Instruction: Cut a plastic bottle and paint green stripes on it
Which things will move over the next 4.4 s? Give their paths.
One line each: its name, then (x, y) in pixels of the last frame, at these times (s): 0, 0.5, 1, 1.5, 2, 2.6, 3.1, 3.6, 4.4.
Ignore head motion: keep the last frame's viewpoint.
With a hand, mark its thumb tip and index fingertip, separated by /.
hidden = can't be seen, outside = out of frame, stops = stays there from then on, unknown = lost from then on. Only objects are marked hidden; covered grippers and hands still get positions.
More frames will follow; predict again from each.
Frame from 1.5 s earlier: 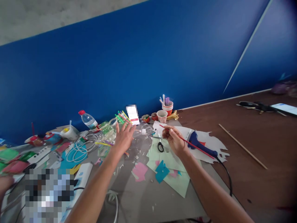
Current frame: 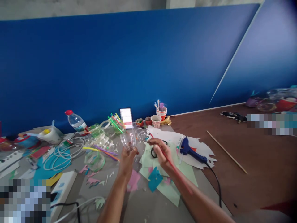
red-handled paintbrush: (168, 160) (173, 148) (172, 142) (172, 144) (172, 143) (172, 141) (171, 140) (170, 140) (169, 140)
clear cut bottle top with white cap: (129, 141) (131, 146) (134, 148) (135, 148) (134, 149) (134, 150) stops
left hand: (137, 147)/(134, 144) (130, 146)/(134, 146) (132, 148)/(136, 146) (133, 148)/(137, 146) (132, 148)/(137, 146) (128, 149)/(136, 148) (126, 148)/(135, 149) (126, 148)/(135, 148) (128, 148)/(139, 151)
right hand: (155, 145)/(150, 142) (158, 144)/(155, 141) (161, 138)/(157, 141) (157, 140)/(155, 142) (157, 140)/(154, 141) (159, 137)/(157, 139) (163, 137)/(160, 138) (158, 138)/(157, 139) (159, 137)/(157, 139)

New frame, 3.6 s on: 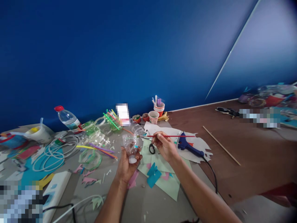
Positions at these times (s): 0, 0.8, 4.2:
red-handled paintbrush: (169, 136) (167, 136) (149, 104)
right hand: (157, 134)/(155, 136) (158, 133)/(156, 135) (138, 105)/(140, 109)

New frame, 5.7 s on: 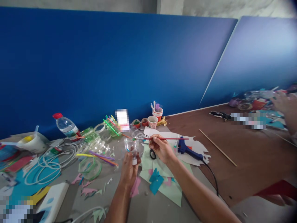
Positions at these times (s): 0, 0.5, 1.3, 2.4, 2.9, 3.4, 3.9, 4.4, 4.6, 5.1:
left hand: (131, 152)/(133, 149) (128, 153)/(134, 150) (125, 155)/(133, 159) (126, 150)/(133, 154) (126, 149)/(133, 151) (126, 150)/(134, 151) (127, 150)/(134, 153) (125, 154)/(133, 157) (126, 154)/(133, 159) (128, 150)/(135, 152)

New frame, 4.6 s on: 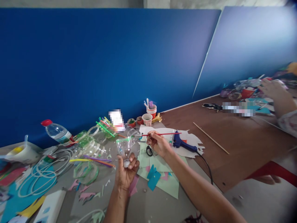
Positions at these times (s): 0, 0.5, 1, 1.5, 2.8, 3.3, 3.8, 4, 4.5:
red-handled paintbrush: (159, 134) (156, 135) (156, 135) (158, 134) (155, 138) (153, 141) (154, 141) (153, 141) (158, 140)
left hand: (120, 155)/(128, 159) (123, 151)/(131, 152) (120, 152)/(130, 158) (122, 152)/(128, 162) (132, 154)/(123, 152) (128, 153)/(122, 149) (130, 154)/(125, 153) stops
right hand: (150, 134)/(150, 134) (150, 135)/(149, 135) (150, 134)/(150, 135) (152, 133)/(152, 134) (147, 138)/(146, 139) (145, 141)/(142, 140) stops

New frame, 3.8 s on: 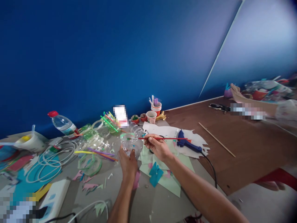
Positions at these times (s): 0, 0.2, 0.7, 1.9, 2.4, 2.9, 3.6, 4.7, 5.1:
red-handled paintbrush: (158, 139) (158, 138) (163, 137) (165, 133) (163, 135) (162, 134) (162, 135) (157, 139) (157, 138)
clear cut bottle top with white cap: (129, 143) (129, 143) (129, 142) (128, 140) (127, 140) (128, 140) (126, 139) stops
left hand: (133, 149)/(128, 148) (133, 149)/(128, 148) (132, 149)/(129, 150) (135, 148)/(134, 148) (133, 147)/(132, 147) (131, 148)/(132, 146) (126, 146)/(129, 144) stops
right hand: (149, 138)/(146, 138) (149, 138)/(145, 137) (149, 137)/(146, 136) (155, 131)/(153, 130) (152, 135)/(150, 134) (155, 132)/(153, 132) (154, 135)/(151, 135) (148, 139)/(145, 139) (148, 138)/(145, 139)

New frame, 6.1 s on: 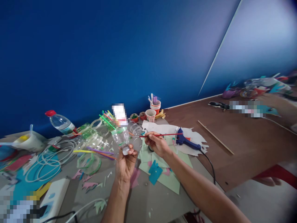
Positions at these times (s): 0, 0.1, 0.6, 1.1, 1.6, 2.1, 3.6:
red-handled paintbrush: (159, 135) (159, 135) (165, 133) (156, 138) (158, 136) (161, 134) (155, 139)
left hand: (123, 145)/(126, 147) (124, 146)/(127, 147) (126, 145)/(126, 146) (129, 145)/(129, 147) (127, 146)/(129, 146) (123, 146)/(128, 146) (129, 146)/(129, 147)
right hand: (149, 135)/(147, 135) (149, 135)/(146, 135) (154, 131)/(152, 131) (147, 137)/(145, 138) (148, 136)/(146, 136) (150, 134)/(148, 134) (146, 138)/(144, 139)

